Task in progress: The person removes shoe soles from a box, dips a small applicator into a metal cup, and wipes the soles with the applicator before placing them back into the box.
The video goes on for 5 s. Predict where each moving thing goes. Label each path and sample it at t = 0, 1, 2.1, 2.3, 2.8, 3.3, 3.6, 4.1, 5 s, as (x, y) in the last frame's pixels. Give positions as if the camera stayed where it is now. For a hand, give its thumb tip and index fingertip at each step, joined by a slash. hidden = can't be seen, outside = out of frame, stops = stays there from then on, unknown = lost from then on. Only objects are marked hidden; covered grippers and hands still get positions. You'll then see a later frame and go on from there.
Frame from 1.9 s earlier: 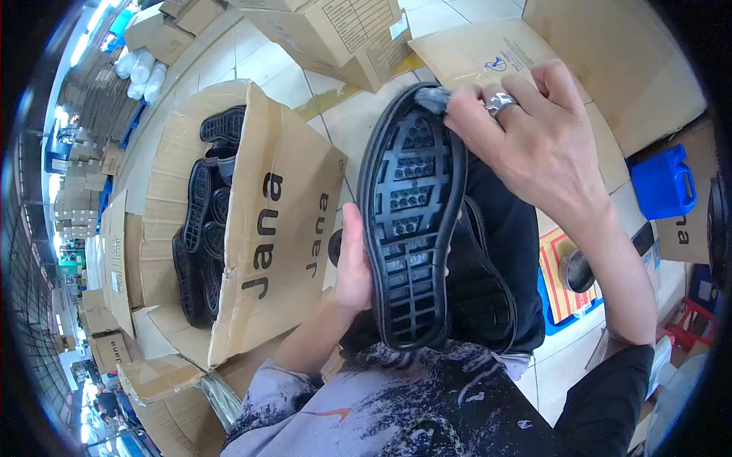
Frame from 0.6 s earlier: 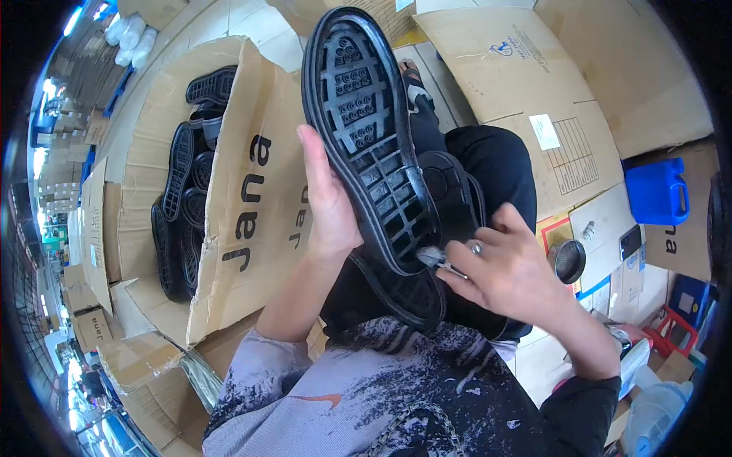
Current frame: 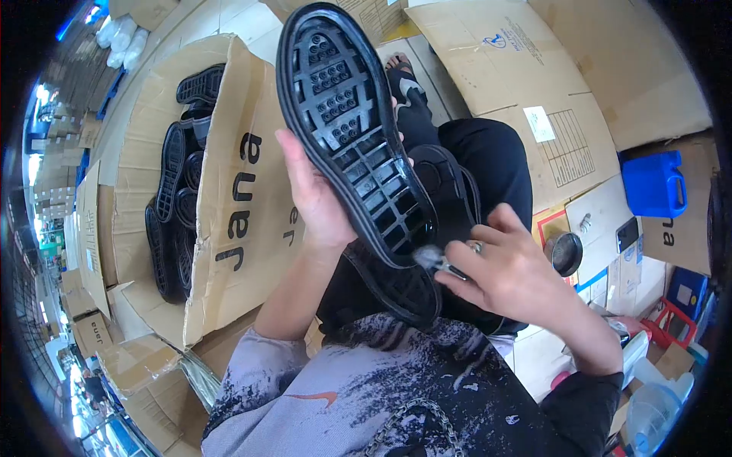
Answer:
small metal clip applicator with pad: (432, 259) (397, 158) (563, 172) (566, 173) (585, 247) (570, 258) (577, 266) (606, 243) (378, 163)
black rubber shoe sole: (355, 137) (392, 154) (188, 163) stops
black rubber shoe sole: (397, 288) (397, 288) (397, 288) (397, 288) (386, 262) (440, 255) (438, 257) (430, 237) (397, 218)
left hand: (275, 133)/(361, 88) (318, 121)/(405, 110) (173, 171)/(188, 178) (139, 179)/(150, 173) (330, 218)/(333, 215) (327, 224)/(369, 197) (279, 220)/(343, 185) (325, 183)/(416, 180) (319, 175)/(394, 159)
right hand: (450, 272)/(463, 262) (434, 173)/(445, 158) (582, 190)/(574, 169) (587, 187)/(578, 184) (590, 246)/(592, 256) (574, 256)/(576, 264) (581, 268)/(578, 278) (607, 252)/(592, 250) (400, 178)/(413, 186)

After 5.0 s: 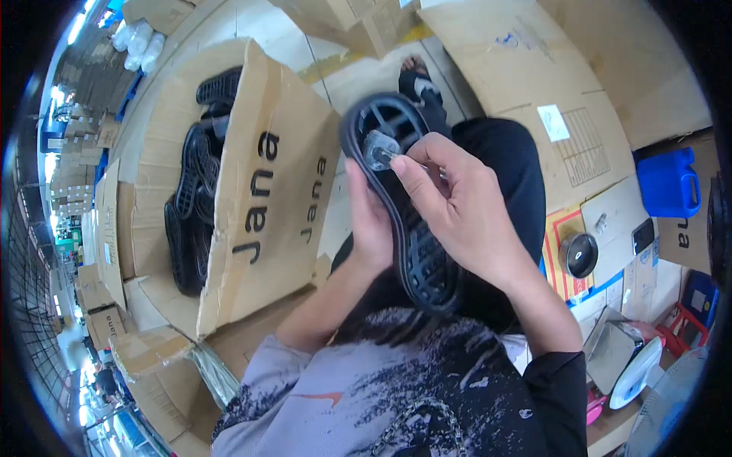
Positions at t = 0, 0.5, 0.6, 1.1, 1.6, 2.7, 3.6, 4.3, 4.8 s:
small metal clip applicator with pad: (383, 152) (450, 256) (448, 195) (416, 124) (426, 240) (386, 234) (495, 180) (524, 170) (594, 195)
black rubber shoe sole: (403, 206) (366, 184) (383, 196) (405, 220) (354, 175) (382, 186) (268, 224) (197, 204) (197, 204)
left hand: (331, 167)/(402, 152) (283, 139)/(372, 118) (304, 137)/(400, 132) (348, 156)/(437, 166) (270, 137)/(366, 112) (313, 130)/(391, 120) (187, 175)/(242, 148) (162, 199)/(168, 214) (453, 250)/(510, 240)
right hand: (403, 166)/(417, 174) (461, 268)/(479, 262) (462, 220)/(489, 212) (464, 148)/(458, 121) (461, 249)/(460, 242) (411, 239)/(418, 222) (504, 195)/(517, 178) (533, 188)/(546, 178) (595, 214)/(610, 210)

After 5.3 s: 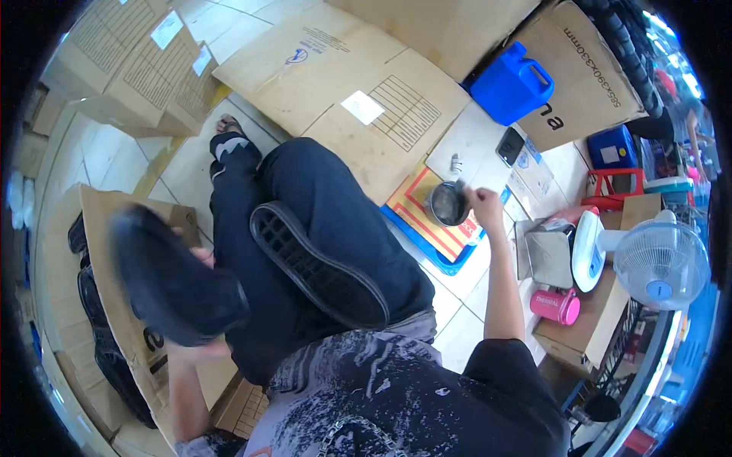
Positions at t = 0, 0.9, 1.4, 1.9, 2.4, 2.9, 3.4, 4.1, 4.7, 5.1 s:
small metal clip applicator with pad: (461, 187) (465, 224) (464, 226) (313, 177) (174, 157) (196, 298) (162, 193) (182, 162) (227, 285) (191, 285)
black rubber shoe sole: (177, 278) (201, 279) (210, 278) (205, 245) (199, 240) (147, 255) (170, 255) (182, 258) (135, 249) (145, 253)
left hand: (224, 335)/(168, 235) (137, 294)/(193, 239) (147, 287)/(205, 242) (163, 257)/(222, 210) (166, 263)/(208, 214) (108, 260)/(160, 202) (122, 251)/(188, 209) (135, 256)/(200, 218) (98, 260)/(145, 201) (109, 257)/(156, 198)
right hand: (465, 187)/(469, 200) (469, 221)/(472, 234) (466, 233)/(473, 232) (333, 178)/(314, 209) (183, 147)/(184, 189) (208, 311)/(230, 299) (194, 202)/(197, 188) (216, 164)/(215, 155) (265, 284)/(257, 276) (213, 289)/(220, 277)

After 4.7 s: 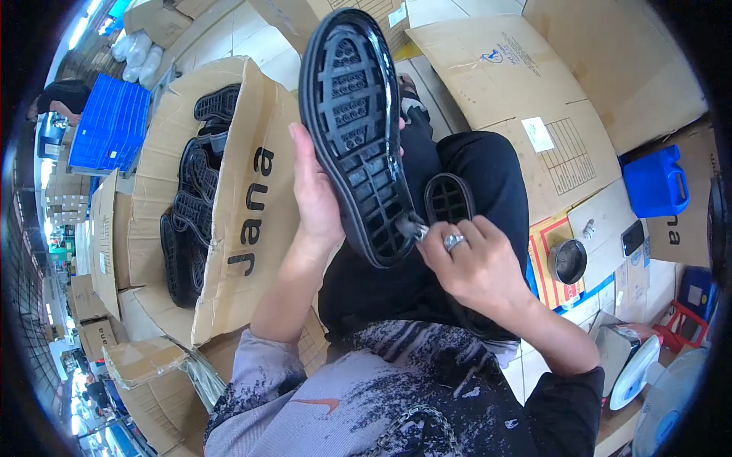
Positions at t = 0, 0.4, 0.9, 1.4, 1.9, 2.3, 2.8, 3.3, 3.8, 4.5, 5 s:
small metal clip applicator with pad: (413, 228) (398, 210) (392, 268) (392, 192) (485, 186) (512, 170) (528, 170) (555, 257) (577, 270) (506, 230) (487, 202)
black rubber shoe sole: (358, 139) (369, 149) (364, 153) (370, 163) (201, 197) (166, 263) hidden hidden hidden hidden hidden
black rubber shoe sole: (454, 211) (454, 211) (454, 211) (454, 211) (454, 211) (454, 211) (454, 211) (500, 279) (452, 306) (374, 263) (401, 224)
left hand: (285, 125)/(372, 103) (300, 129)/(386, 108) (301, 123)/(384, 112) (313, 125)/(389, 120) (146, 186)/(188, 150) (146, 265)/(159, 257) (132, 245)/(149, 236) (460, 299)/(485, 253) (433, 300)/(443, 286) (362, 282)/(396, 269) (378, 243)/(412, 244)
right hand: (451, 248)/(452, 237) (420, 226)/(442, 220) (421, 279)/(427, 274) (429, 209)/(432, 206) (493, 202)/(500, 198) (523, 182)/(534, 182) (539, 188)/(546, 186) (560, 274)/(556, 276) (581, 287)/(561, 288) (515, 244)/(496, 247) (498, 215)/(482, 221)

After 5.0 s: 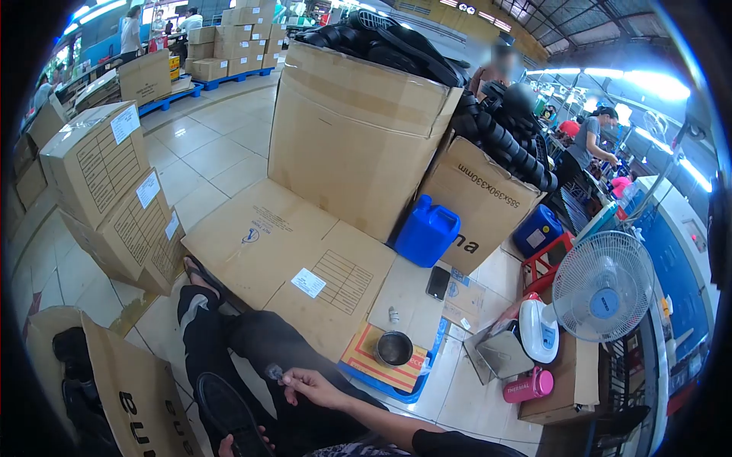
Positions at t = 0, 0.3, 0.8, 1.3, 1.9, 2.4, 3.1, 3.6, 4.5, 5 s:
small metal clip applicator with pad: (276, 374) (284, 354) (288, 347) stops
black rubber shoe sole: (232, 417) (222, 390) (223, 385) (223, 386) (224, 386) (221, 383) (223, 388) stops
left hand: (229, 434)/(251, 425) (212, 409)/(237, 404) (213, 396)/(242, 401) (211, 398)/(241, 401) (211, 397)/(241, 400) stops
right hand: (287, 378)/(282, 386) (294, 358)/(288, 366) (297, 349)/(290, 358) unknown

